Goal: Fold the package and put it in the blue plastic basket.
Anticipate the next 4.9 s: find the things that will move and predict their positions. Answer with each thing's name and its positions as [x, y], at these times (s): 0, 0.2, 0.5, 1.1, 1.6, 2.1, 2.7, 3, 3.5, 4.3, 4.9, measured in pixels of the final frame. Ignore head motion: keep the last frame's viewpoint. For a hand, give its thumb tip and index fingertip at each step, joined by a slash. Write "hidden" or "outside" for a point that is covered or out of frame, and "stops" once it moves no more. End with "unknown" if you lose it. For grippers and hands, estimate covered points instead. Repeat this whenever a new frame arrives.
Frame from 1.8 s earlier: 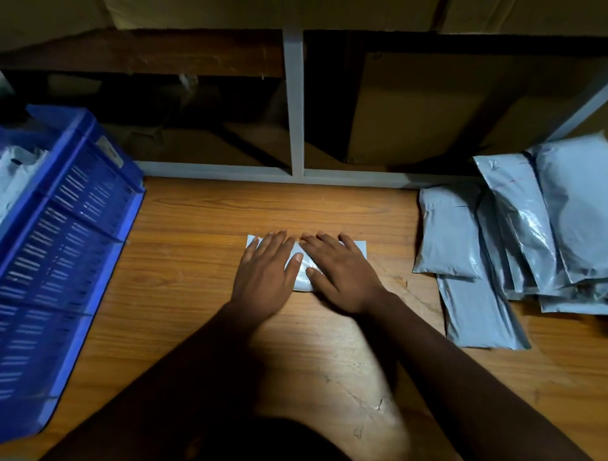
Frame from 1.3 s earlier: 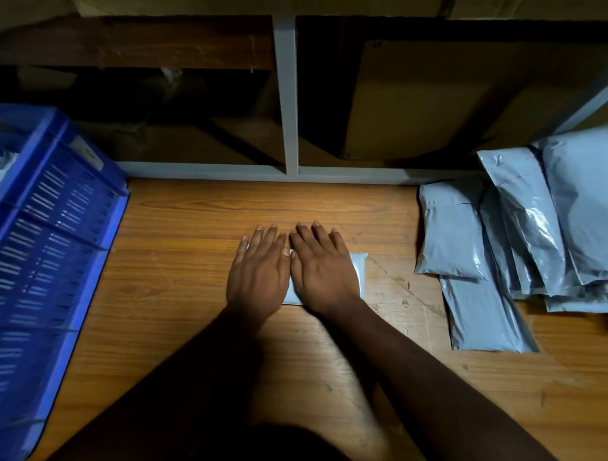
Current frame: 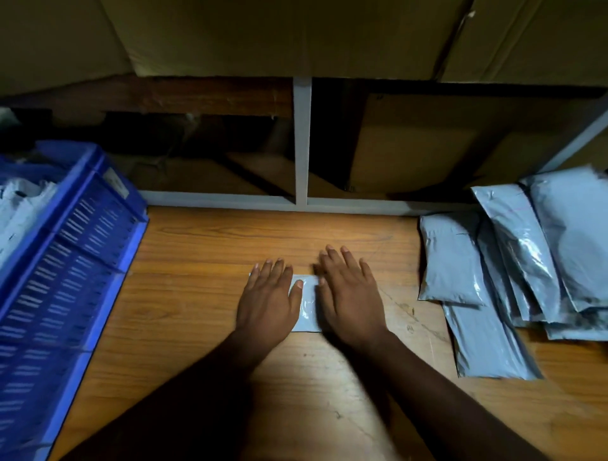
grey plastic mailer package: [309, 303] [311, 304] [311, 303] [311, 303] [310, 303] [311, 303] [312, 311] [308, 281] [310, 303] stops
left hand: [298, 282]/[288, 266] [307, 288]/[300, 266] [306, 288]/[299, 264] [304, 303]/[304, 274] [299, 301]/[303, 278] [298, 307]/[277, 272] [269, 297]/[264, 292] [265, 267]/[270, 249] [265, 322]/[266, 306] [288, 294]/[284, 272] [302, 290]/[295, 260]
right hand: [323, 280]/[323, 256] [330, 289]/[332, 264] [329, 288]/[333, 263] [319, 290]/[323, 260] [310, 298]/[313, 271] [333, 304]/[347, 271] [352, 294]/[351, 284] [371, 274]/[362, 256] [359, 308]/[362, 310] [300, 291]/[300, 268] [322, 287]/[323, 268]

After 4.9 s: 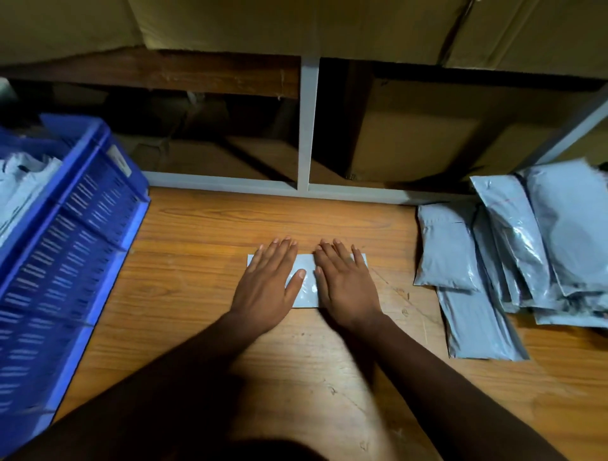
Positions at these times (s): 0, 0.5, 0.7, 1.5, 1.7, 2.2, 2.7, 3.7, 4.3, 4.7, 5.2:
grey plastic mailer package: [307, 280] [308, 282] [307, 283] [310, 282] [311, 282] [308, 284] [292, 291] [143, 237] [37, 215] outside [45, 216]
row of grey mailer packages: [21, 185] [21, 185] [21, 185] [21, 185] [21, 185] [21, 185] [21, 185] [21, 185] [21, 185] [40, 208] [34, 207]
left hand: [300, 270]/[294, 242] [314, 276]/[313, 255] [314, 274]/[314, 256] [300, 285]/[280, 246] [298, 286]/[273, 246] [288, 294]/[263, 253] [276, 282]/[270, 274] outside [70, 282]/[84, 242] [2, 256]/[16, 212] outside
right hand: [320, 269]/[321, 251] [326, 272]/[326, 250] [326, 271]/[326, 249] [335, 285]/[349, 253] [340, 288]/[357, 255] [343, 296]/[360, 264] [305, 300]/[312, 256] [103, 236]/[112, 217] outside outside [13, 246]/[37, 184]

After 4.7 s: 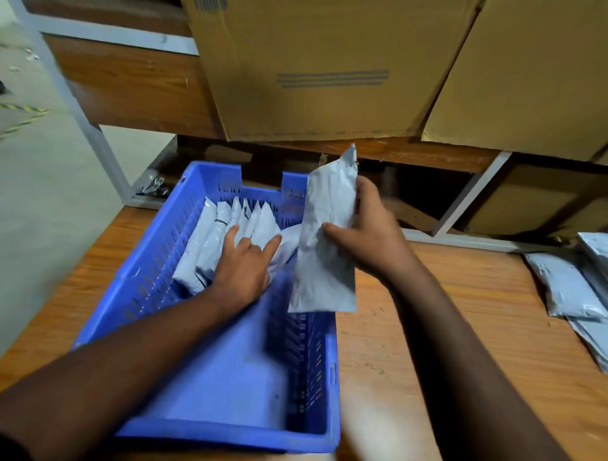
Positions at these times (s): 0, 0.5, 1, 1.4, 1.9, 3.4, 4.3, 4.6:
grey plastic mailer package: [326, 236] [273, 247] [271, 247] [264, 242] [262, 243] [321, 255] hidden hidden
grey plastic mailer package: [565, 285] [565, 285] [565, 285] [565, 285] [565, 285] [565, 285] [538, 273] [483, 306]
row of grey mailer packages: [231, 242] [233, 241] [236, 242] [232, 240] [230, 240] [226, 223] stops
left hand: [260, 277]/[270, 242] [254, 270]/[241, 269] [237, 252]/[203, 231] [243, 252]/[218, 230] [251, 257]/[225, 230] [476, 272]/[479, 259] [524, 292]/[523, 281] [495, 304]/[474, 286]
right hand: [325, 227]/[350, 178] [269, 269]/[292, 221] [247, 243]/[279, 226] [250, 238]/[269, 221] [261, 217]/[273, 223] [521, 267]/[507, 261] [544, 298]/[552, 276] [514, 329]/[487, 295]

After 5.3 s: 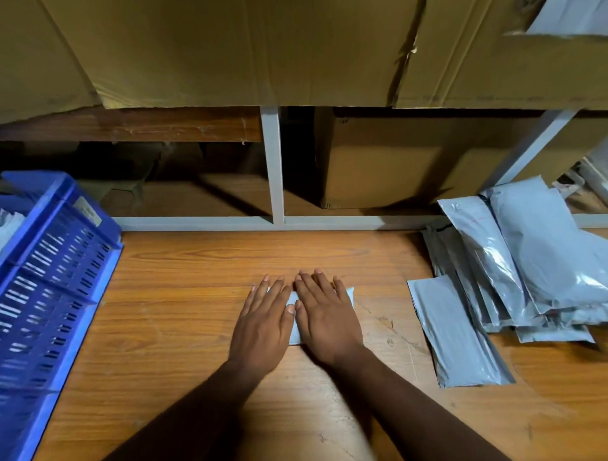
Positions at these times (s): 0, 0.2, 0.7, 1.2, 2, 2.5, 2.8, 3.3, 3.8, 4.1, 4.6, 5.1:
left hand: [288, 305]/[286, 284] [289, 304]/[288, 285] [291, 303]/[289, 292] [297, 308]/[296, 285] [295, 325]/[281, 284] [294, 317]/[294, 294] [291, 317]/[295, 293] [279, 316]/[279, 293] [269, 347]/[260, 332] [282, 299]/[282, 277] [277, 304]/[278, 284] [284, 306]/[282, 279]
right hand: [300, 303]/[299, 280] [300, 303]/[300, 281] [299, 307]/[297, 285] [317, 308]/[319, 281] [328, 315]/[340, 285] [303, 309]/[303, 291] [301, 307]/[302, 287] [332, 322]/[333, 286] [326, 352]/[323, 328] [290, 299]/[289, 281] [287, 304]/[289, 284] [302, 304]/[304, 278]

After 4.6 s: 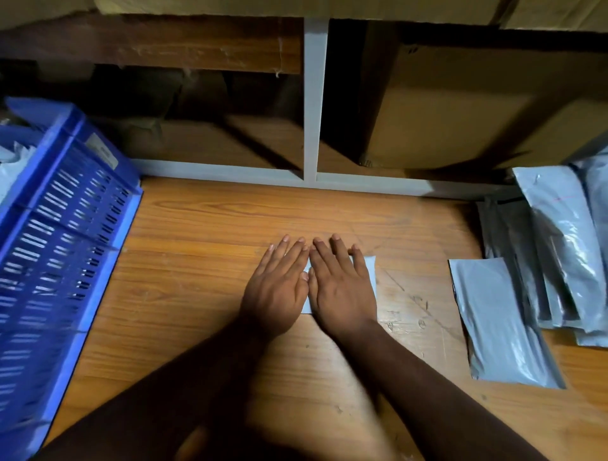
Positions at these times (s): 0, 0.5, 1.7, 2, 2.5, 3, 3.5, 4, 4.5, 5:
grey plastic mailer package: [320, 285] [321, 285] [323, 287] [313, 296] [226, 282] outside outside outside [26, 218] [36, 204]
row of grey mailer packages: [11, 166] [11, 166] [11, 166] [11, 166] [11, 166] [11, 166] [11, 166] [18, 205] [18, 202] [35, 204]
left hand: [301, 271]/[304, 249] [309, 276]/[309, 244] [306, 299]/[285, 249] [301, 303]/[286, 240] [183, 266]/[171, 196] [18, 274]/[23, 223] [55, 280]/[60, 256] outside outside outside
right hand: [312, 273]/[315, 250] [329, 276]/[333, 246] [354, 295]/[365, 257] [319, 290]/[326, 242] [212, 258]/[247, 236] outside outside outside outside/[37, 187] [2, 190]/[53, 172]

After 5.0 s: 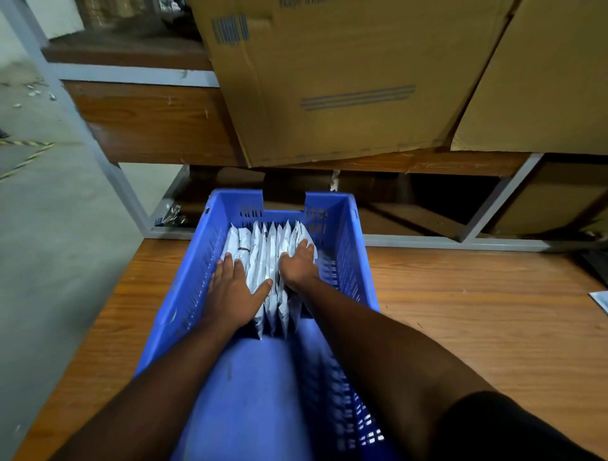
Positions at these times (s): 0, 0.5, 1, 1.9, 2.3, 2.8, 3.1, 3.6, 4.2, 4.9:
grey plastic mailer package: [287, 261] [283, 260] [292, 260] [312, 267] [312, 267] hidden hidden hidden hidden hidden
grey plastic mailer package: [302, 264] [297, 265] [305, 265] [324, 280] [324, 280] hidden hidden hidden hidden hidden
grey plastic mailer package: [600, 300] [600, 300] [600, 300] [600, 300] [600, 300] outside [581, 327] [505, 342] [498, 335] [500, 339]
row of grey mailer packages: [257, 271] [254, 270] [262, 271] [256, 254] stops
left hand: [268, 278]/[236, 256] [279, 289]/[237, 255] [280, 281]/[241, 251] [336, 267]/[342, 250] [532, 283]/[527, 268] [607, 328]/[605, 316] [593, 327]/[588, 313] [540, 333]/[506, 315] [533, 326]/[505, 306] [524, 326]/[505, 309]
right hand: [286, 254]/[306, 242] [281, 260]/[296, 246] [286, 258]/[309, 243] [380, 244]/[369, 240] [574, 281]/[558, 274] outside outside/[607, 341] [554, 340]/[535, 317] [539, 327]/[518, 308] [532, 327]/[513, 309]

